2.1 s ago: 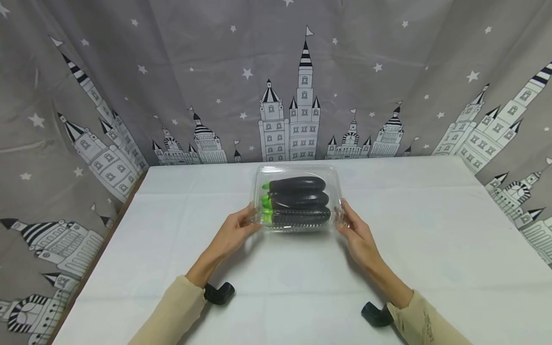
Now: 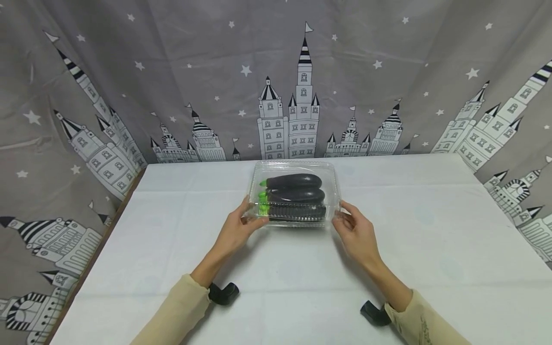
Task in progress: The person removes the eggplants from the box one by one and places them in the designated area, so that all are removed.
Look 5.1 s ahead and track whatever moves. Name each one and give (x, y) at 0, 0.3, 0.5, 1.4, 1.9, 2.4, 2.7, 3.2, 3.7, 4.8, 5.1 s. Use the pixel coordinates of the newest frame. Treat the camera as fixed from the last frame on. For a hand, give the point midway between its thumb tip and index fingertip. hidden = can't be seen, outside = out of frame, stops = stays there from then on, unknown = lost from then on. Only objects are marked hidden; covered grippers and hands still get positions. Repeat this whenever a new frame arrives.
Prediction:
right hand: (326, 210) (326, 211) (327, 210) (332, 202) (332, 205) (332, 205) (334, 204) (332, 195) (314, 181) (275, 173) (274, 176)

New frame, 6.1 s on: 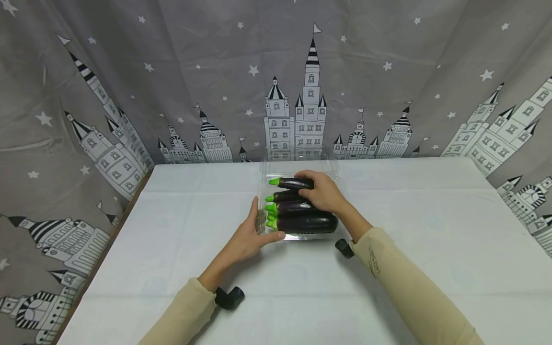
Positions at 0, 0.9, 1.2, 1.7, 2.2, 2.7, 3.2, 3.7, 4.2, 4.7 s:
dark eggplant with green stem: (301, 184) (302, 183) (303, 176) (317, 161) (321, 169) (327, 178) (329, 179) (336, 184) (357, 193) (369, 205)
right hand: (286, 183) (288, 182) (290, 175) (304, 157) (308, 159) (310, 163) (315, 166) (322, 171) (341, 179) (354, 192)

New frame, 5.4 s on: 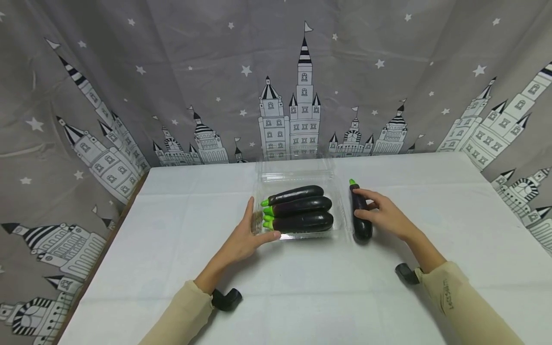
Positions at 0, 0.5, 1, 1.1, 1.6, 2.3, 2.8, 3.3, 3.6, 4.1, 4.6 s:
right hand: (344, 200) (340, 204) (341, 205) (341, 205) (343, 205) (346, 205) (348, 205) (357, 195) (349, 191) (332, 188) (309, 189)

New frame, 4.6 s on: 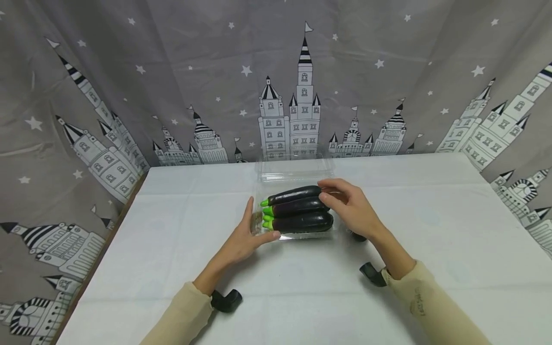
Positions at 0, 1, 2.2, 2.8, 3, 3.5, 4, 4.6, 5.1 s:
dark eggplant with green stem: (299, 206) (297, 203) (299, 198) (307, 187) (312, 184) (323, 178) (330, 178) (338, 180) (347, 189)
right hand: (309, 190) (281, 195) (284, 199) (294, 186) (299, 182) (311, 174) (318, 170) (326, 172) (334, 180)

